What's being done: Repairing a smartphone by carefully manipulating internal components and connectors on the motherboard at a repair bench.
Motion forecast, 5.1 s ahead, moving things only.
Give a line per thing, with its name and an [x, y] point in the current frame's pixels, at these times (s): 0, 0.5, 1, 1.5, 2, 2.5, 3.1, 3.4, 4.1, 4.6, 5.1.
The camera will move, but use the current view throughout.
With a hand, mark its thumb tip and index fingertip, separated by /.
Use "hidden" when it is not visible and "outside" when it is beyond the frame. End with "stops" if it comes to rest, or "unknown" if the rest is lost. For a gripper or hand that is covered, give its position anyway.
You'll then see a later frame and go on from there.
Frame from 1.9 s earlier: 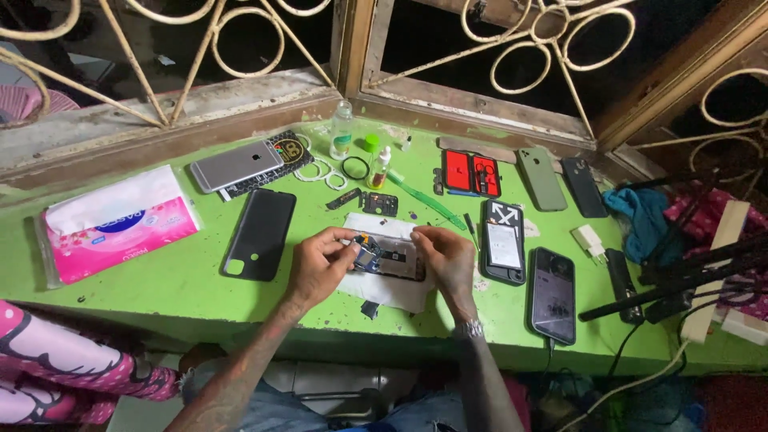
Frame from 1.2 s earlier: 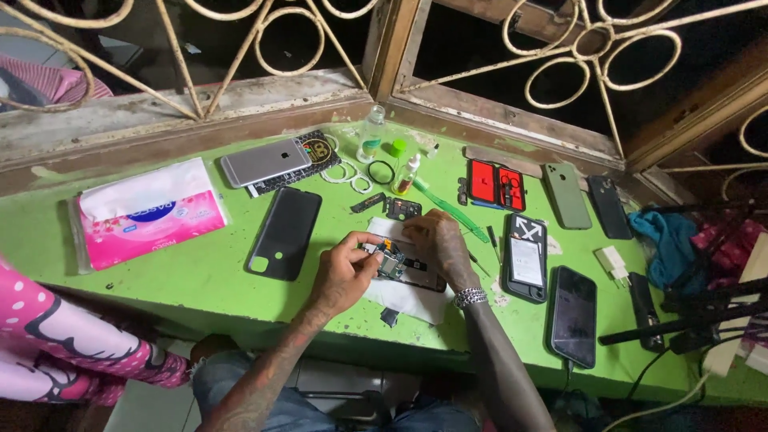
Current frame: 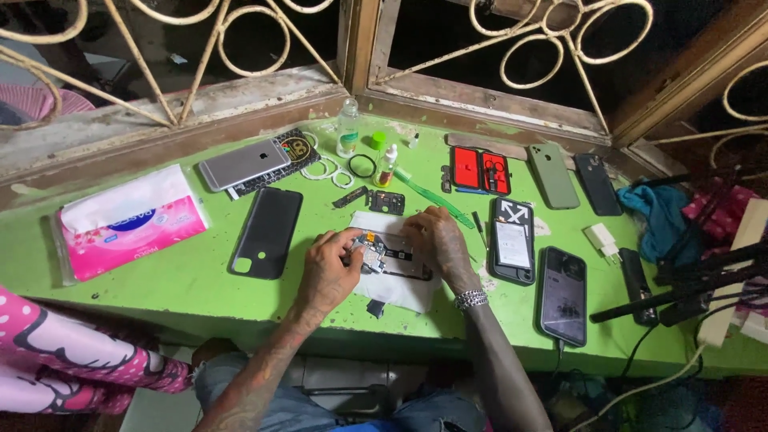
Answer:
white dropper cap with pipette: [391, 152] [391, 152] [391, 152] [391, 152] [391, 152] [396, 156] [399, 162] [402, 168] [400, 172] [419, 169] [464, 223]
left hand: [360, 250]/[361, 234] [358, 254]/[359, 236] [359, 258]/[360, 239] [353, 255]/[354, 239] [352, 256]/[353, 240] [362, 212]/[365, 198] [395, 180]/[384, 159] [389, 184]/[386, 159] [385, 187]/[390, 164] [382, 187]/[385, 162] [391, 180]/[382, 158]
right hand: [404, 233]/[406, 228] [391, 228]/[389, 224] [401, 263]/[397, 259] [401, 269]/[398, 261] [391, 182]/[403, 165] [380, 166]/[396, 162] [384, 169]/[399, 162] [386, 181]/[389, 156] [394, 177]/[399, 167] [415, 173]/[422, 157] [468, 226]/[468, 217]

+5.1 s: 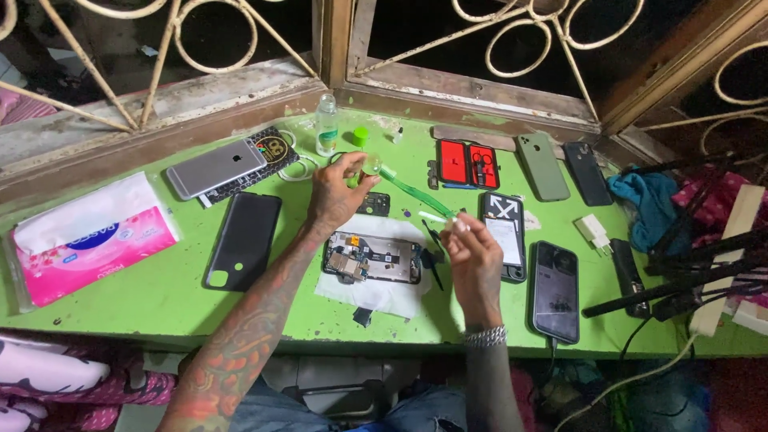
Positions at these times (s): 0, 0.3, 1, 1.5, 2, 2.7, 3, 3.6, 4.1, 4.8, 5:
white dropper cap with pipette: [454, 223] [443, 244] [430, 256] [414, 241] [408, 246] [407, 244] [429, 225] [391, 130] [375, 145] [376, 158] [378, 163]
left hand: [376, 179]/[365, 156] [382, 178]/[368, 156] [370, 184]/[360, 155] [373, 224]/[373, 223] [343, 243]/[345, 239] [348, 247]/[347, 242] [349, 249]/[349, 244] [353, 254]/[354, 248] [352, 249]/[353, 246] [371, 188]/[358, 159] [365, 189]/[361, 169]
right hand: [458, 226]/[457, 216] [446, 243]/[445, 235] [427, 255]/[441, 243] [414, 241]/[426, 225] [410, 244]/[423, 230] [407, 243]/[420, 229] [430, 223]/[438, 211] [392, 131]/[406, 115] [367, 151]/[377, 130] [376, 168]/[369, 148] [377, 172]/[366, 156]

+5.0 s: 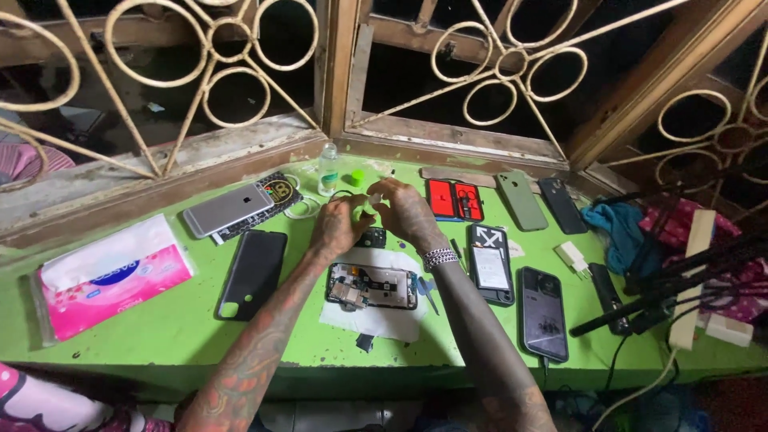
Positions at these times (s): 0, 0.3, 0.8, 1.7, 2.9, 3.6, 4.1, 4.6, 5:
green toothbrush: hidden hidden hidden hidden [425, 250] [428, 269] [423, 270] [418, 289] [415, 288]
left hand: [363, 223]/[360, 205] [368, 221]/[366, 200] [370, 220]/[368, 197] [373, 220]/[366, 200] [383, 295]/[386, 293] [387, 294]/[390, 293] [392, 291]/[384, 284] [392, 283]/[395, 281] [386, 281]/[393, 282]
right hand: [375, 207]/[365, 193] [376, 213]/[370, 201] [372, 216]/[378, 193] [381, 199]/[396, 211] [428, 250]/[425, 242] [430, 274]/[428, 264] [423, 277]/[424, 268] [401, 272]/[405, 290] [397, 273]/[401, 294]

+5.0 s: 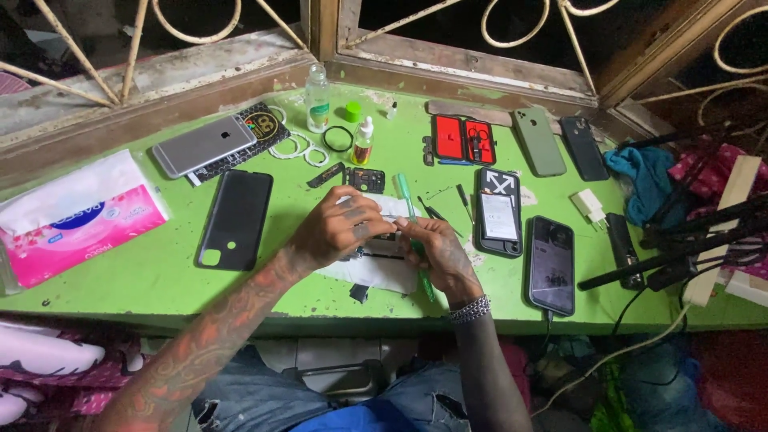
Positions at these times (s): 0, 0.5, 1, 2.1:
tiny phone component: [395, 223] [397, 225] [397, 218] [373, 203]
left hand: [383, 227]/[391, 229] [386, 230]/[395, 224] [393, 223]/[395, 213] [366, 204]/[369, 199]
right hand: [395, 219]/[399, 241] [398, 223]/[399, 242] [397, 212]/[395, 231] [419, 223]/[409, 213]

